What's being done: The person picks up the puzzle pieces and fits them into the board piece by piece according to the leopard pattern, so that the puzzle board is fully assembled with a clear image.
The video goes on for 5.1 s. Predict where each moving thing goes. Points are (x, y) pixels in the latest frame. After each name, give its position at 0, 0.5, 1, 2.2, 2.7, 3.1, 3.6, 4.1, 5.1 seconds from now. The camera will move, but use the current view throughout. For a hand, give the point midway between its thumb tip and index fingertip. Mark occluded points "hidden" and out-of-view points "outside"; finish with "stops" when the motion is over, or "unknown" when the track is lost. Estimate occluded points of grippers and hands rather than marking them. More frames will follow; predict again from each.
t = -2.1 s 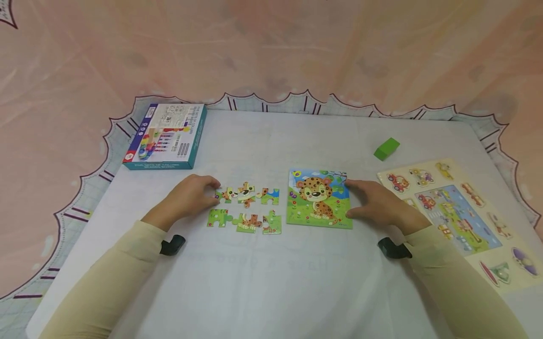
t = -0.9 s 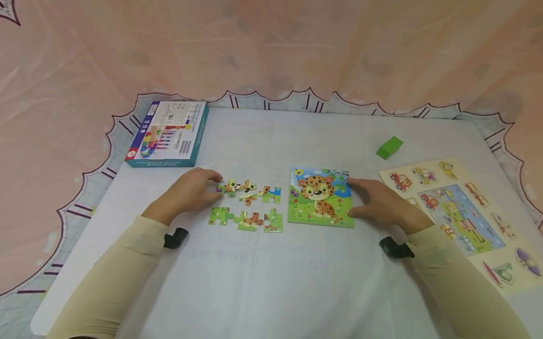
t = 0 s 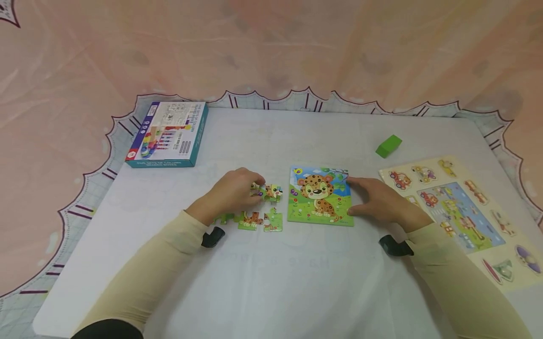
puzzle piece with butterfly and leopard cheek: (271, 192) (289, 194) (302, 195) stops
left hand: (257, 192) (276, 193) (286, 195) (293, 191) stops

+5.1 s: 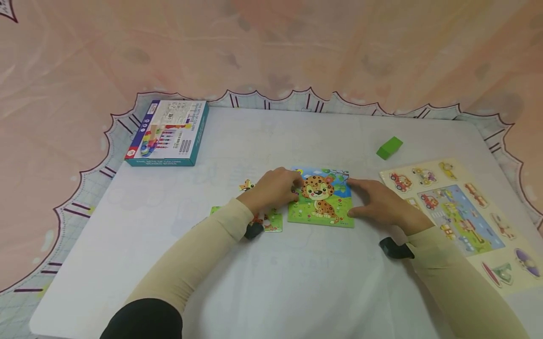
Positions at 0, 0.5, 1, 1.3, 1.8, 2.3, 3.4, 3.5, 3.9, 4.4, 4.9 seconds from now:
puzzle piece with leopard face: (247, 186) (247, 186) (247, 186) (247, 186) (247, 186) (248, 193) (248, 191) (248, 190) (249, 188) (256, 186) (279, 188)
left hand: (296, 192) (297, 186) (270, 182) (253, 187) (240, 192) (239, 193) (238, 191) (238, 190) (239, 189) (246, 186) (269, 188)

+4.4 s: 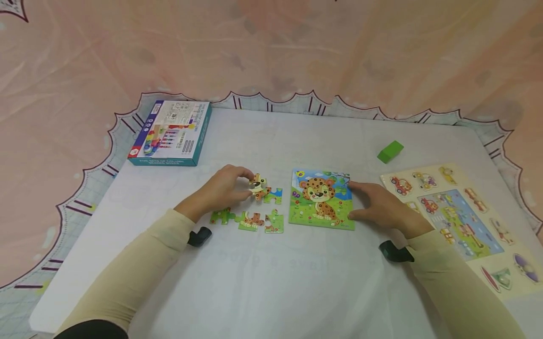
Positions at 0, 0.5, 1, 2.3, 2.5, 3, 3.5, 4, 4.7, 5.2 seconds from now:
puzzle piece with leopard face: (259, 186) (282, 189) (300, 191) (320, 193) stops
left hand: (248, 187) (271, 189) (291, 191) (313, 197) (314, 197) (313, 195) (313, 196) (312, 194) (312, 195) (313, 190)

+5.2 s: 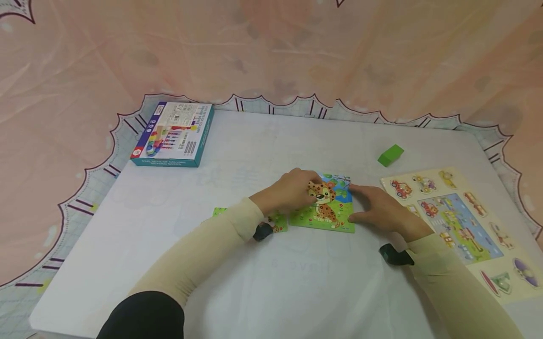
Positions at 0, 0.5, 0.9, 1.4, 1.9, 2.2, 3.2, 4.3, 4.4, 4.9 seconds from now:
blue and green puzzle piece with leopard ear: (271, 193) (271, 193) (271, 193) (271, 193) (276, 198) (277, 199) (277, 199) (297, 191) (304, 190) (327, 192)
left hand: (314, 192) (299, 185) (281, 188) (269, 194) (266, 197) (267, 199) (267, 199) (291, 189) (296, 190) (311, 195)

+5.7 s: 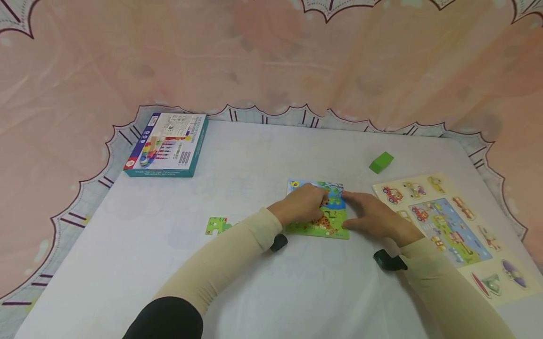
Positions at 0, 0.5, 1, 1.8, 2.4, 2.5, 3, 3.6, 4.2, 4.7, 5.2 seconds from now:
left hand: (317, 208) (322, 206) (325, 206) (326, 205) (324, 205) (324, 205) (309, 198) (283, 200) (256, 206) (232, 214) (213, 225)

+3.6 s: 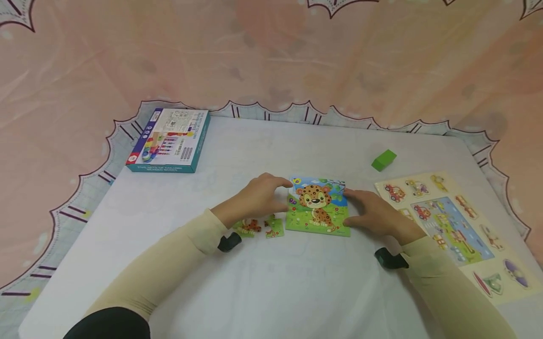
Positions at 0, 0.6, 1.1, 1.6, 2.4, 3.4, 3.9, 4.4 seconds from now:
left hand: (285, 197) (258, 203) (233, 211) (215, 221) (213, 221) (215, 216) (212, 218) (211, 218)

